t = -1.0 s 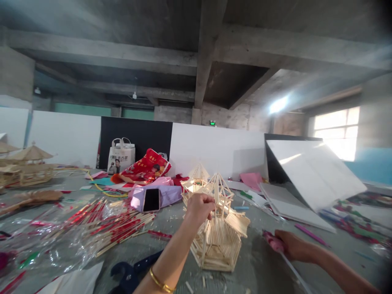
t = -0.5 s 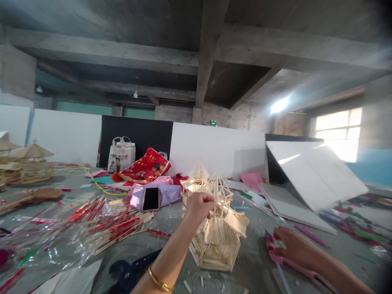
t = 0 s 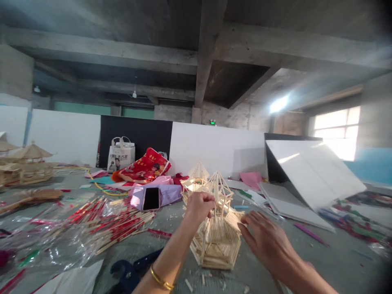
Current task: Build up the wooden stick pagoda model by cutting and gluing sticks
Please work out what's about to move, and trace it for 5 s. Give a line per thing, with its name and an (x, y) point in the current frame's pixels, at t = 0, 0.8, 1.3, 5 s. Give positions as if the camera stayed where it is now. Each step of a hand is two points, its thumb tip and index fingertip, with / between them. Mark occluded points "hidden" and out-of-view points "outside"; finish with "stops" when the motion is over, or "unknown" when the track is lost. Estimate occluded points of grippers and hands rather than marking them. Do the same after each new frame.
blue-handled cutter: (133, 271) (133, 271) (133, 271) (145, 283)
thin wooden stick: (215, 214) (207, 225) (159, 261) (147, 258)
left hand: (214, 204)/(216, 204) (211, 210)/(212, 210) (167, 255)/(172, 253) (123, 279)/(128, 267)
right hand: (242, 225)/(242, 229) (249, 238)/(248, 240) (179, 241)/(178, 246) outside

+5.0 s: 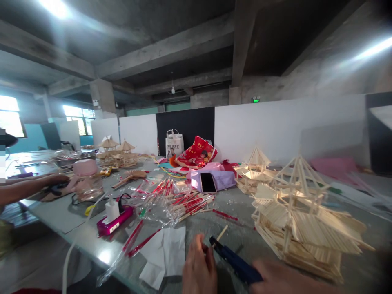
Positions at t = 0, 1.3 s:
right hand: (259, 292)/outside outside

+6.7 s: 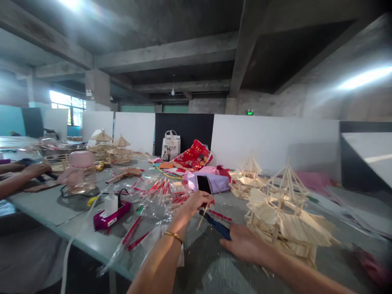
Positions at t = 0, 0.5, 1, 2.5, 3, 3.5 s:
blue-handled cutter: (218, 227) (219, 229) (217, 236) (211, 196) (214, 194) (207, 220)
thin wooden stick: (203, 216) (205, 212) (201, 221) (218, 184) (216, 178) (189, 167)
left hand: (214, 199)/(215, 205) (216, 197)/(217, 204) (212, 200)/(212, 208) (211, 189)/(210, 193) (211, 182)/(211, 187) (186, 172)/(187, 178)
right hand: (223, 241)/(226, 239) (228, 252)/(228, 248) (240, 271)/(223, 250) (229, 206)/(220, 221) (231, 203)/(226, 215) (219, 220)/(221, 233)

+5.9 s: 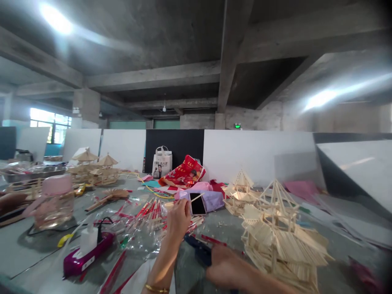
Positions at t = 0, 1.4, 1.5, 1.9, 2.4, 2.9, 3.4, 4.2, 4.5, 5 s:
blue-handled cutter: hidden hidden (225, 231) (243, 243) (240, 239) (238, 237) (237, 238) (216, 264) stops
thin wooden stick: (195, 198) (200, 195) (204, 199) (219, 213) (221, 213) (221, 217) (221, 218) (187, 264) stops
left hand: (188, 204)/(189, 206) (196, 206)/(198, 210) (196, 206)/(198, 208) (212, 218)/(213, 220) (213, 219)/(216, 219) (214, 222)/(215, 227) (214, 222)/(213, 229) (194, 268)/(191, 269) (193, 268)/(191, 268) (195, 273)/(191, 269)

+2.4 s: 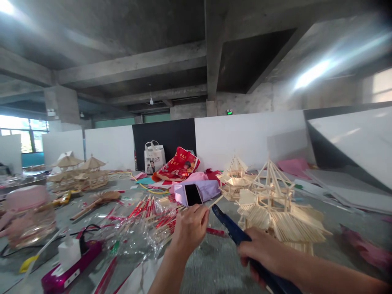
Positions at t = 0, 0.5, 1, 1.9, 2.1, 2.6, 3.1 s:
blue-handled cutter: (235, 231) (232, 230) (231, 230) (210, 262) stops
thin wooden stick: (214, 203) (215, 208) (215, 208) (182, 261) (182, 261) (181, 263) (186, 261)
left hand: (206, 211)/(210, 210) (208, 214)/(210, 219) (208, 214)/(208, 221) (191, 263)/(186, 265) (190, 263)/(187, 265) (192, 269)/(187, 265) (193, 266)/(190, 265)
right hand: (243, 254)/(242, 254) (242, 250)/(243, 254) (240, 250)/(241, 254) (210, 271)/(225, 290) (211, 272)/(226, 290) (212, 277)/(225, 288) (214, 273)/(230, 290)

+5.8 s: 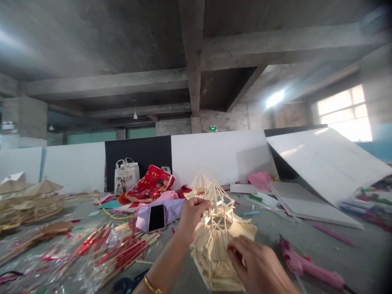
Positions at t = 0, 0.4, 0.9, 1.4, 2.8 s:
thin wooden stick: (204, 214) (203, 216) (190, 221) (210, 213) (216, 204)
left hand: (210, 201)/(208, 206) (205, 203)/(203, 210) (195, 208)/(192, 216) (211, 199)/(208, 203) (213, 199)/(214, 202)
right hand: (233, 248)/(230, 252) (224, 203)/(219, 201) unknown

